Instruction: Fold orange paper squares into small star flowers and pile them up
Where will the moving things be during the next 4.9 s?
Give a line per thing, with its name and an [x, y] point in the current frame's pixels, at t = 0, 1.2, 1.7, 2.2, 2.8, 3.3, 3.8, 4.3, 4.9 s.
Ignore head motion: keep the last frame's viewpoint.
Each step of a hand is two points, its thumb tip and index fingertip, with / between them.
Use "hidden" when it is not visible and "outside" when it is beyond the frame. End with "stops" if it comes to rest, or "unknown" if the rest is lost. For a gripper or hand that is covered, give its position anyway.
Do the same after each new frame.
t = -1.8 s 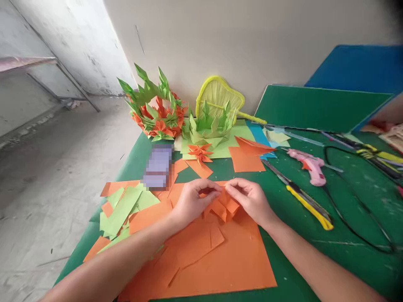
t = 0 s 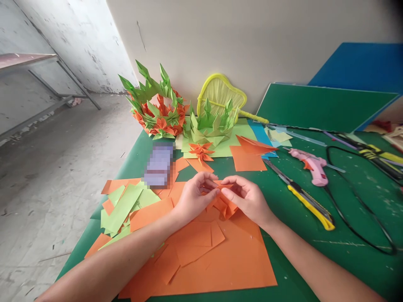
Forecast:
folded orange paper piece: [223, 200] [219, 188] [219, 187] [221, 190] [221, 192] [222, 194] [219, 191] [219, 190] [218, 188]
left hand: [219, 190]/[216, 182] [214, 185]/[218, 176] [217, 184]/[216, 175] [217, 188]/[221, 180] [219, 191]/[225, 187] [218, 191]/[222, 190] [219, 193]/[211, 179] stops
right hand: [224, 189]/[223, 187] [221, 195]/[226, 191] [229, 188]/[224, 184] [227, 187]/[227, 188] [226, 187]/[227, 189] [225, 188]/[227, 190] [224, 190]/[226, 183] [229, 194]/[229, 182] [229, 190]/[233, 175]

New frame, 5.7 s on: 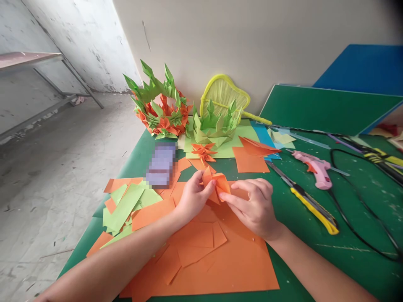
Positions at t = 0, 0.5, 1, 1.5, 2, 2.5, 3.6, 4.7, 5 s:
folded orange paper piece: [217, 185] [217, 184] [217, 184] [218, 186] [217, 184] [218, 186] [221, 193] [218, 196] [218, 196]
left hand: [217, 180]/[211, 183] [220, 184]/[216, 177] [220, 184]/[216, 177] [221, 187]/[211, 175] [219, 183]/[206, 173] [224, 188]/[213, 178] [219, 183]/[215, 185] [202, 193]/[208, 202] [201, 201]/[209, 208]
right hand: [231, 193]/[222, 196] [230, 191]/[223, 195] [229, 192]/[223, 196] [233, 190]/[225, 194] [238, 190]/[233, 181] [228, 188]/[225, 197] [230, 186]/[231, 193] [236, 199]/[226, 204] [240, 202]/[230, 205]

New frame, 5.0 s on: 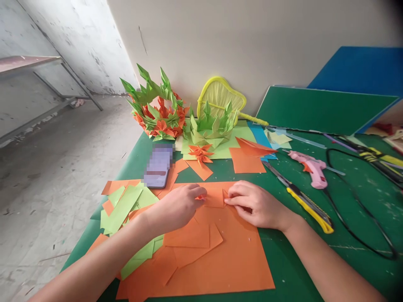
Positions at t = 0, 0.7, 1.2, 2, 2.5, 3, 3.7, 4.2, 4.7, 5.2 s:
left hand: [197, 202]/[205, 208] [208, 209]/[207, 205] [207, 201]/[205, 205] [205, 194]/[203, 200] [203, 194]/[200, 204] [204, 194]/[199, 206] [204, 194]/[205, 200] [203, 198]/[207, 203] [207, 194]/[208, 195] [207, 194]/[209, 198]
right hand: [236, 202]/[226, 205] [221, 206]/[219, 209] [223, 203]/[223, 210] [223, 196]/[224, 203] [221, 196]/[224, 202] [221, 196]/[225, 202] [227, 197]/[229, 202] [228, 192]/[225, 192] [221, 193]/[217, 189] [223, 190]/[218, 195]

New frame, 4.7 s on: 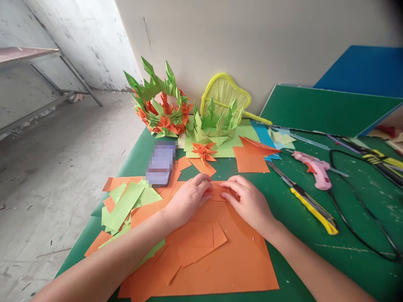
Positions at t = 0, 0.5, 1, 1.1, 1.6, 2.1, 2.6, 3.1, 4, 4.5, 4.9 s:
left hand: [211, 192]/[212, 193] [212, 193]/[213, 196] [209, 193]/[210, 198] [207, 194]/[211, 199] [204, 197]/[209, 201] [201, 198]/[204, 204] [205, 194]/[207, 197] [206, 198]/[213, 198] [213, 199]/[215, 200] stops
right hand: [225, 192]/[221, 188] [227, 189]/[222, 194] [230, 195]/[224, 199] [230, 195]/[224, 199] [229, 197]/[223, 202] [228, 199]/[222, 202] [229, 198]/[222, 200] [228, 198]/[222, 199] [229, 197]/[222, 200] [234, 192]/[228, 197] [235, 191]/[230, 193]

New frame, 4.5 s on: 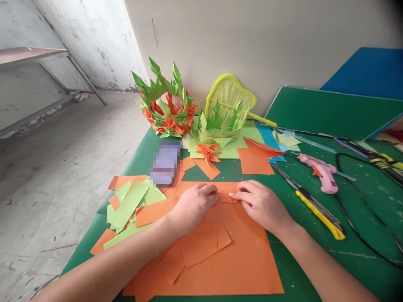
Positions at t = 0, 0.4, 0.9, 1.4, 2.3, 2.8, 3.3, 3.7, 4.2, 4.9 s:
folded orange paper piece: [225, 200] [225, 199] [226, 197] [226, 197] [225, 195] [232, 185] [230, 188] [230, 190] stops
left hand: [216, 199]/[219, 202] [216, 200]/[221, 203] [216, 199]/[221, 203] [215, 198]/[219, 203] [221, 197]/[219, 198] [232, 187]/[223, 191] [230, 186]/[223, 195] [230, 188]/[223, 196] [228, 182]/[223, 196] [228, 184]/[222, 196]
right hand: [238, 193]/[232, 198] [240, 192]/[235, 194] [242, 190]/[242, 198] [237, 188]/[239, 195] [232, 193]/[226, 196] [235, 188]/[232, 172] [234, 190]/[230, 178] [236, 190]/[230, 180] [235, 189]/[231, 182] [232, 189]/[230, 188]

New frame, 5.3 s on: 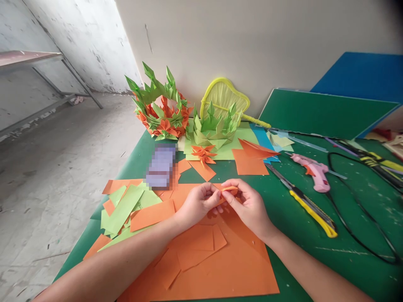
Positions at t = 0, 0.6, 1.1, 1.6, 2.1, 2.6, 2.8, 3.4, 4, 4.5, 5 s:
left hand: [226, 189]/[218, 199] [225, 191]/[219, 201] [229, 195]/[221, 200] [224, 189]/[216, 193] [225, 191]/[217, 195] [225, 189]/[224, 191] [225, 189]/[223, 191] [226, 192]/[224, 191] [224, 190]/[226, 186] [225, 187]/[226, 194] [224, 194]/[223, 194]
right hand: [225, 191]/[223, 189] [224, 193]/[222, 192] [225, 193]/[224, 189] [230, 194]/[232, 192] [228, 194]/[229, 193] [229, 196]/[227, 199] [229, 197]/[226, 200] [228, 197]/[228, 189] [228, 201]/[221, 194] [231, 196]/[226, 192] [228, 197]/[230, 196]

